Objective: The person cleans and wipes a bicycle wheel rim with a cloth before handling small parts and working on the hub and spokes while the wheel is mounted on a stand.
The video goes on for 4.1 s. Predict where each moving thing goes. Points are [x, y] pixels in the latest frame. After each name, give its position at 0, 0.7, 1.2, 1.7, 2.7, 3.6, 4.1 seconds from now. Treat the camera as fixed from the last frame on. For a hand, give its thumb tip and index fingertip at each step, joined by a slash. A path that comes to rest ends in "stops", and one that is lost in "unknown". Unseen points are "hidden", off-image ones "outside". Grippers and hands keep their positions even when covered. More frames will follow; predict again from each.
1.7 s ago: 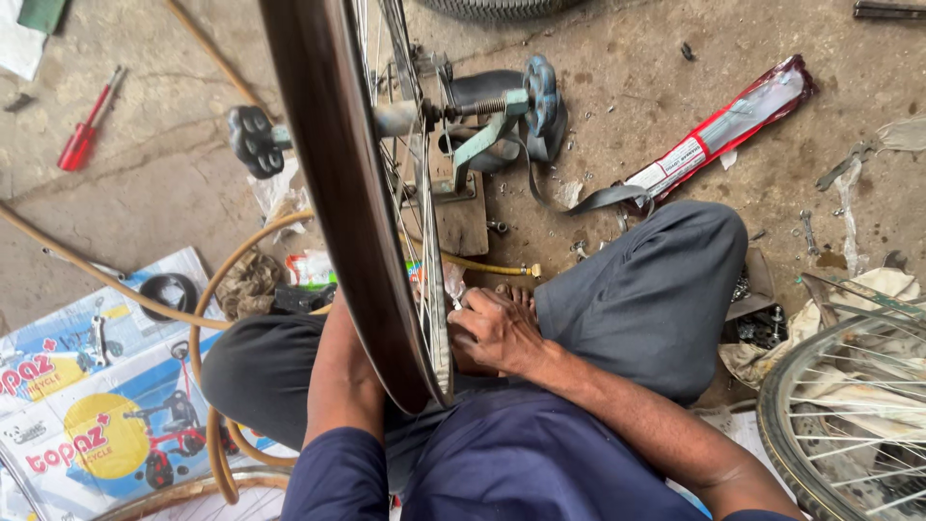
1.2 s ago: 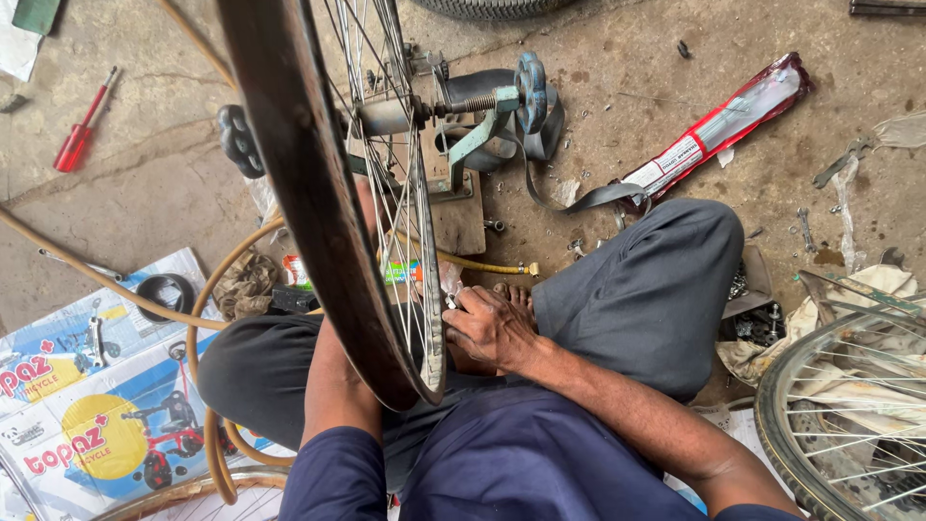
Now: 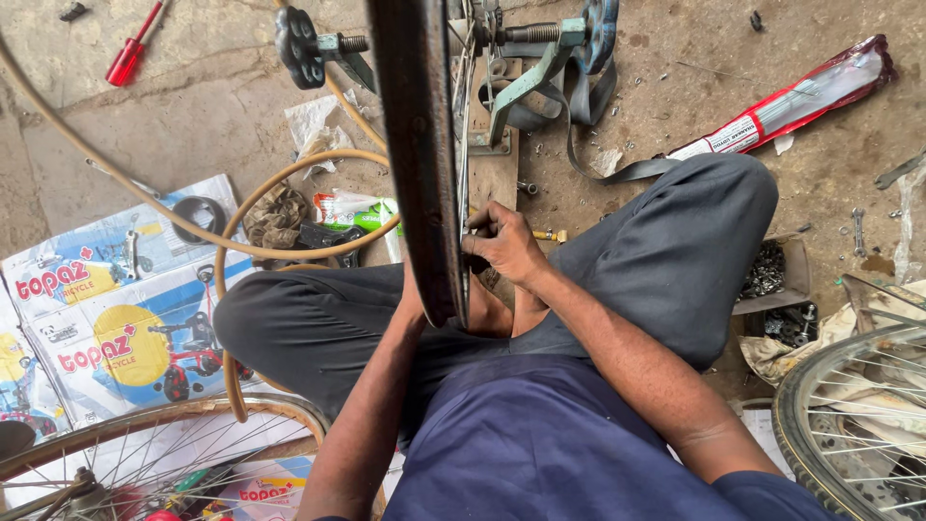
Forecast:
bicycle wheel with rusty rim: [427, 87] [424, 89] [427, 92] [420, 92] [402, 45] outside outside
round silver spoke key: hidden hidden hidden hidden [455, 238] [426, 85] hidden
left hand: [456, 251]/[453, 241] [457, 246]/[456, 236] [448, 245]/[453, 242] [447, 244]/[439, 234] [437, 256]/[442, 241] [464, 55]/outside outside
right hand: [462, 242]/[466, 231] [466, 239]/[460, 226] [466, 242]/[460, 233] [468, 250]/[458, 243] [452, 242]/[454, 228] [483, 91]/[469, 11] outside

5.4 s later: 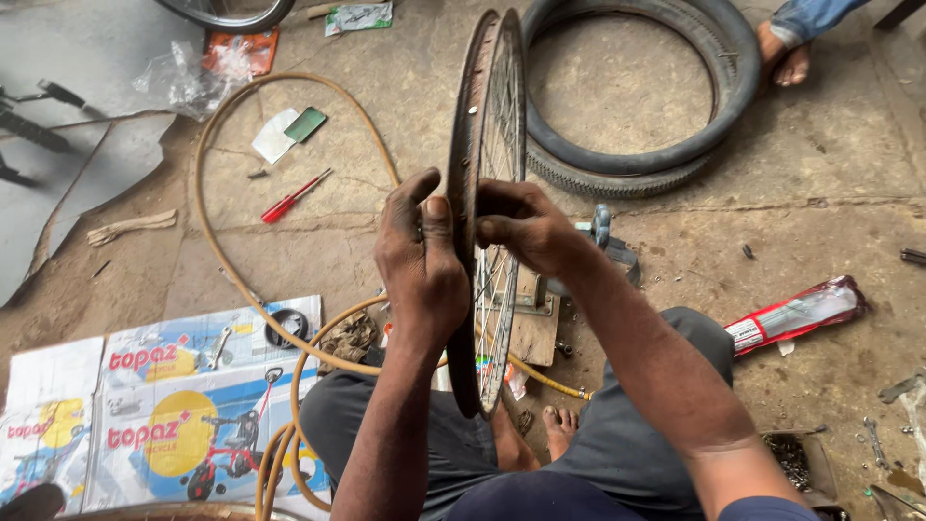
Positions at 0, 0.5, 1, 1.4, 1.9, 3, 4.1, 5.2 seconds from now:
bicycle wheel with rusty rim: [486, 214] [490, 211] [488, 212] [491, 212] [484, 189] [513, 185] [435, 207] [475, 219]
round silver spoke key: hidden hidden hidden [504, 243] [495, 242] hidden [506, 260] [588, 325]
thin metal spoke: hidden hidden hidden hidden hidden hidden [466, 255] [559, 297]
left hand: [433, 196]/[431, 173] [434, 208]/[442, 189] [441, 199]/[448, 176] [446, 209]/[446, 184] [443, 227]/[450, 205] [505, 256]/[496, 250] [457, 337]/[457, 338] [491, 343]/[499, 350]
right hand: [483, 225]/[452, 203] [468, 215]/[485, 224] [485, 239]/[492, 200] [466, 219]/[482, 217] [504, 253]/[484, 257] [570, 259]/[562, 245] [482, 270]/[480, 264] [580, 338]/[585, 334]

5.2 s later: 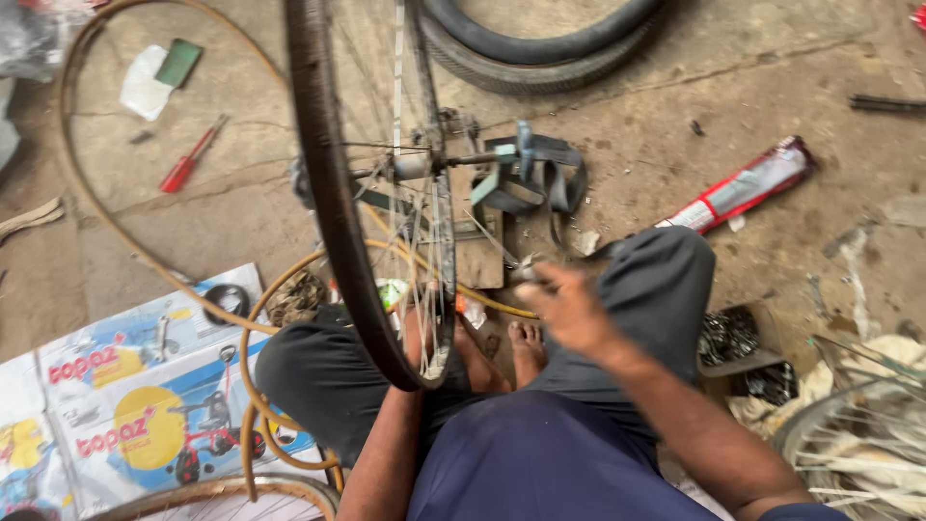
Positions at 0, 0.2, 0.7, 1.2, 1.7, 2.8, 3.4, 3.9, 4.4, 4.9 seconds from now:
bicycle wheel with rusty rim: [383, 168] [386, 159] [376, 159] [443, 150] stops
round silver spoke key: [527, 269] [621, 170] [510, 109] [743, 167] hidden [628, 264] [657, 243] [664, 231] [671, 220] [675, 208]
thin metal spoke: [492, 242] [548, 184] [445, 162] hidden hidden [672, 137] stops
red plastic packet of spokes: [735, 192] [735, 192] [735, 192] [735, 192] [735, 192] [735, 192] [740, 159] [709, 169] [682, 184] [684, 178]
left hand: [437, 296]/[448, 300] [436, 291]/[446, 294] [418, 263]/[426, 266] [336, 229]/[343, 234] [286, 242]/[288, 248] [347, 269]/[343, 273] [346, 272]/[340, 278] [361, 274]/[350, 276] stops
right hand: [520, 287]/[526, 277] [603, 200]/[605, 196] [493, 148]/[514, 119] [721, 176]/[725, 174] [625, 253]/[633, 253] [621, 266]/[625, 263] [625, 238]/[659, 241] [631, 231]/[634, 238] [667, 220]/[673, 216] [663, 212]/[670, 212]

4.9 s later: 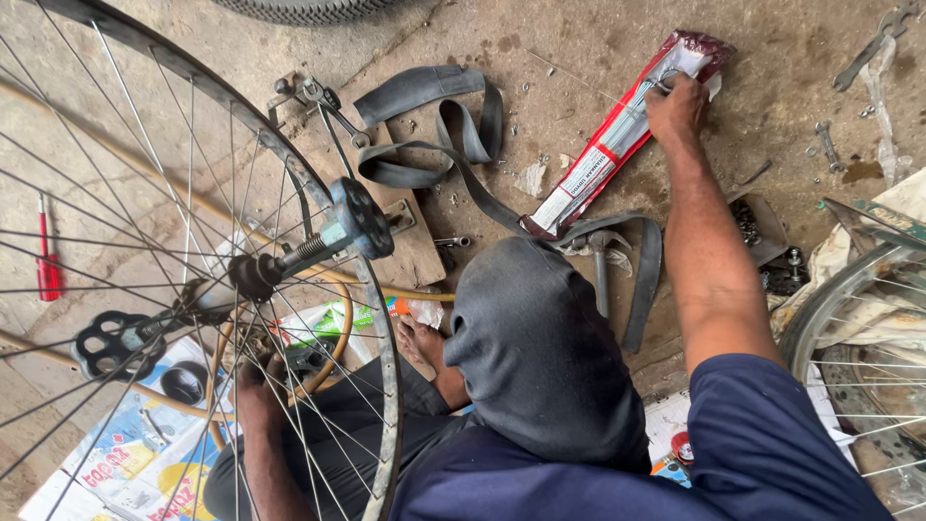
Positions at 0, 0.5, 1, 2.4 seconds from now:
round silver spoke key: [666, 81] [666, 85] [666, 90] [662, 106]
left hand: [279, 356]/[275, 353] [273, 356]/[269, 355] [274, 354]/[266, 354] [340, 367]/[329, 363]
right hand: [648, 96]/[660, 89] [685, 69]/[696, 63] [652, 113]/[661, 86] [652, 114]/[657, 100]

